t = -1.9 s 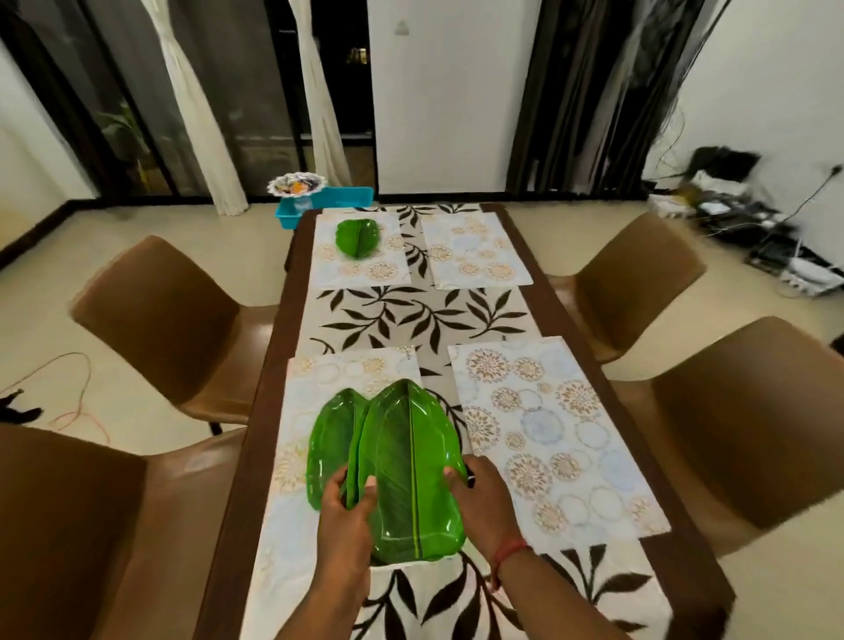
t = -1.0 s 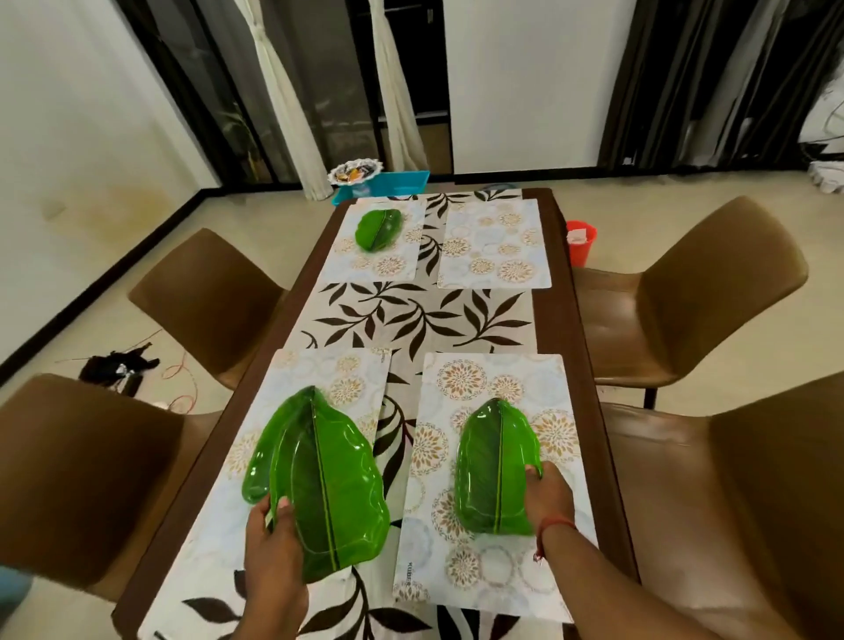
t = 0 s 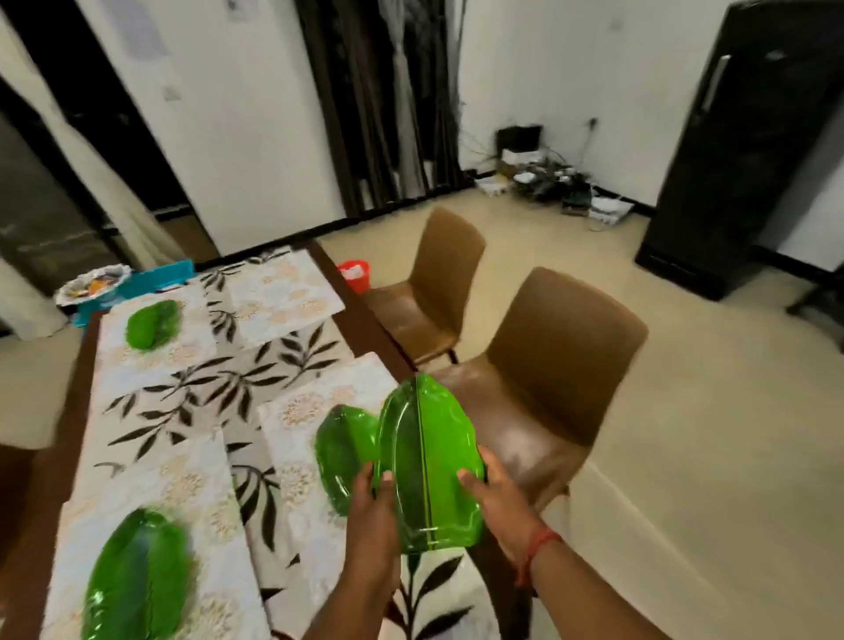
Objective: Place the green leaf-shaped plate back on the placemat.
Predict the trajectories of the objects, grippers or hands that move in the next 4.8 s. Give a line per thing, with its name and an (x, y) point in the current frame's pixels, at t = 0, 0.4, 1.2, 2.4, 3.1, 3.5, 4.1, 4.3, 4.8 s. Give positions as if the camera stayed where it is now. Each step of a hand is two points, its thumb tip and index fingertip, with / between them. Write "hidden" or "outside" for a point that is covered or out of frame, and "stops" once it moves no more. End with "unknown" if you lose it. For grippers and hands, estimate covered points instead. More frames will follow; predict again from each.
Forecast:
green leaf-shaped plate: (427, 462) (670, 385) (811, 171) (510, 102) (367, 131) (301, 177) (271, 262) (276, 275) (283, 283)
left hand: (390, 472)/(381, 455) (647, 409)/(637, 371) (792, 185)/(787, 157) (508, 118)/(499, 105) (375, 144)/(363, 140) (317, 184)/(305, 183) (297, 239)/(294, 249) stops
right hand: (458, 477)/(454, 455) (709, 405)/(713, 377) outside (521, 113)/(514, 104) (373, 139)/(362, 136) (310, 180)/(300, 180) (263, 252)/(256, 256) (259, 267)/(255, 271) (258, 271)/(253, 281)

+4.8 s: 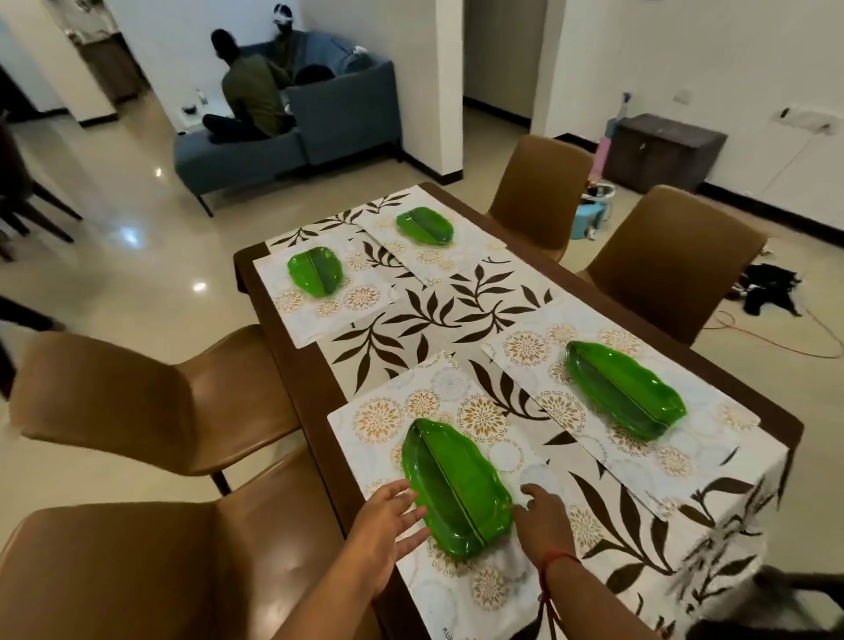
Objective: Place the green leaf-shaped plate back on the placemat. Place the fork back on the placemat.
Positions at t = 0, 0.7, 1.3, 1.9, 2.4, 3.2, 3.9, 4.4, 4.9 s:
left hand: (409, 500)/(411, 486) outside unknown
right hand: (517, 513)/(518, 492) outside unknown

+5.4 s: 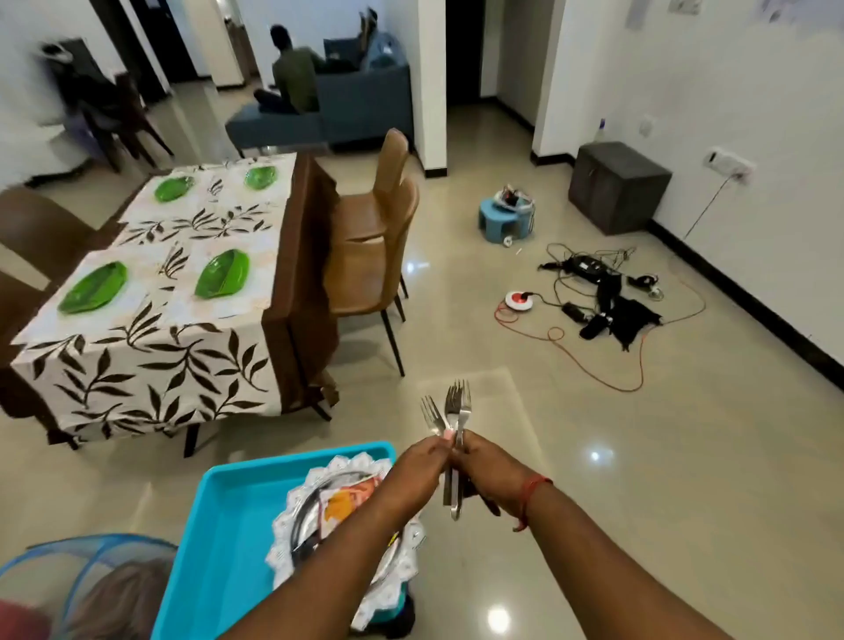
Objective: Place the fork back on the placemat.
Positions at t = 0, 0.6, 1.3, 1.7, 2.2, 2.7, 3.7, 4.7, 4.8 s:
silver fork: (460, 435) (556, 311) (405, 215) (319, 226) (249, 234) (238, 249) (228, 242) (233, 249) (233, 249)
silver fork: (452, 438) (535, 314) (393, 215) (304, 236) (209, 255) (186, 265) (194, 261) (404, 155) (432, 147)
silver fork: (448, 441) (535, 316) (393, 217) (304, 237) (208, 256) (186, 265) (193, 262) (401, 159) (428, 151)
silver fork: (442, 433) (533, 314) (391, 217) (303, 238) (207, 257) (185, 266) (192, 264) (398, 160) (425, 152)
left hand: (452, 439)/(466, 450) (537, 308)/(555, 306) (391, 212)/(403, 212) (297, 230)/(306, 231) (202, 255)/(207, 249) (183, 264)/(184, 259) (187, 259)/(191, 258) (403, 153)/(405, 152) (431, 147)/(434, 146)
right hand: (441, 444)/(431, 448) (550, 316)/(537, 320) (406, 215)/(398, 221) (323, 221)/(321, 227) (248, 225)/(244, 231) (233, 238)/(237, 243) (225, 231)/(227, 234) (405, 154)/(405, 151) (434, 146)/(434, 141)

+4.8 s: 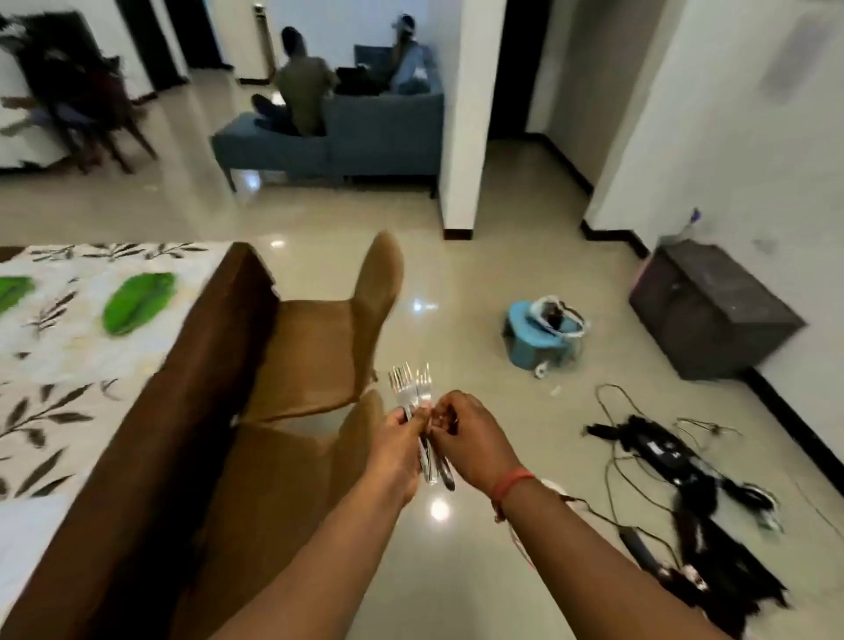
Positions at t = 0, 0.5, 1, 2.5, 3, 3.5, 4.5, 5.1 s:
silver fork: (429, 422) (531, 340) (495, 231) (246, 158) (161, 197) (103, 295) (109, 337) (109, 337)
silver fork: (419, 425) (536, 317) (490, 201) (249, 138) (178, 172) (182, 205) (132, 189) outside
silver fork: (413, 425) (519, 340) (483, 231) (247, 162) (181, 200) (206, 239) (159, 226) (80, 228)
left hand: (428, 413)/(436, 412) (532, 327)/(535, 340) (494, 224)/(497, 229) (245, 155)/(246, 159) (171, 197)/(173, 195) (192, 240)/(195, 246) (150, 228)/(147, 228) (74, 228)/(64, 230)
right hand: (434, 427)/(434, 421) (538, 342)/(541, 344) (494, 231)/(495, 234) (250, 159)/(250, 158) (171, 200)/(173, 198) (101, 293)/(104, 295) (154, 223)/(150, 226) outside

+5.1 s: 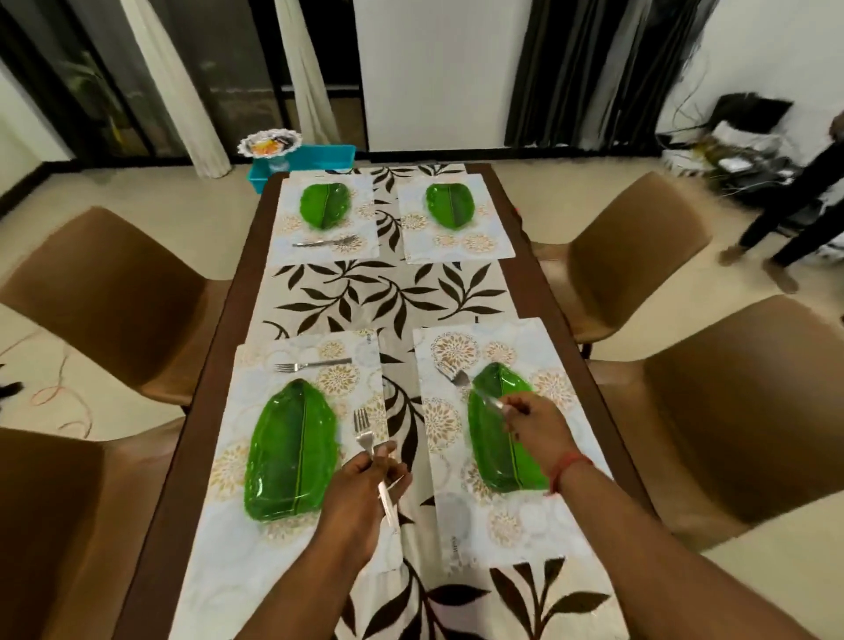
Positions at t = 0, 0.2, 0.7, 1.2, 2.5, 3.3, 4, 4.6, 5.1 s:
silver fork: (485, 397) (502, 348) (488, 349) stops
silver fork: (374, 465) (385, 456) (364, 532) (518, 498) outside outside (686, 91) (543, 87) (465, 130)
left hand: (386, 461)/(398, 452) (394, 441)/(403, 433) (366, 508)/(373, 500) (525, 485)/(540, 478) outside outside (689, 87)/(693, 83) (543, 85)/(538, 85) (465, 133)/(461, 131)
right hand: (509, 411)/(500, 410) (529, 357)/(522, 356) (515, 342)/(503, 339) (550, 480)/(542, 477) outside outside (694, 86)/(687, 86) (547, 90)/(546, 92) (458, 124)/(460, 126)

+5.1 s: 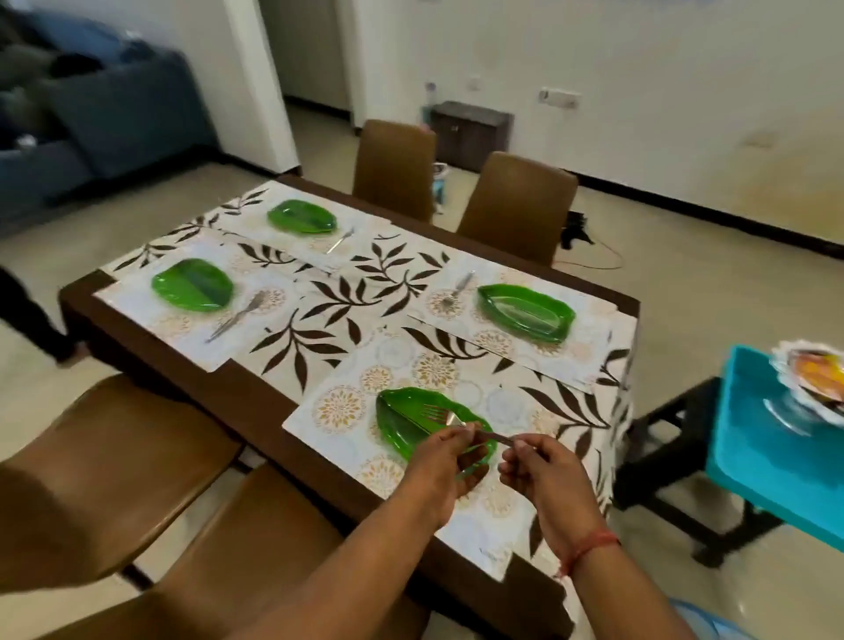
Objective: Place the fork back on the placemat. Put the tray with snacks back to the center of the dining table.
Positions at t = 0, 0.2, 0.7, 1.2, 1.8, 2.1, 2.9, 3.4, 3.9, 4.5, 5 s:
silver fork: (472, 429) (406, 380) (368, 378) (366, 385) (366, 385) hidden hidden hidden hidden hidden hidden
left hand: (474, 433)/(482, 431) (402, 393)/(409, 388) (334, 503)/(339, 494) (362, 457)/(370, 448) (580, 466)/(580, 471) outside unknown
right hand: (517, 448)/(509, 448) (450, 374)/(444, 378) (389, 357)/(384, 358) (403, 360)/(405, 356) (598, 464)/(594, 455) outside unknown

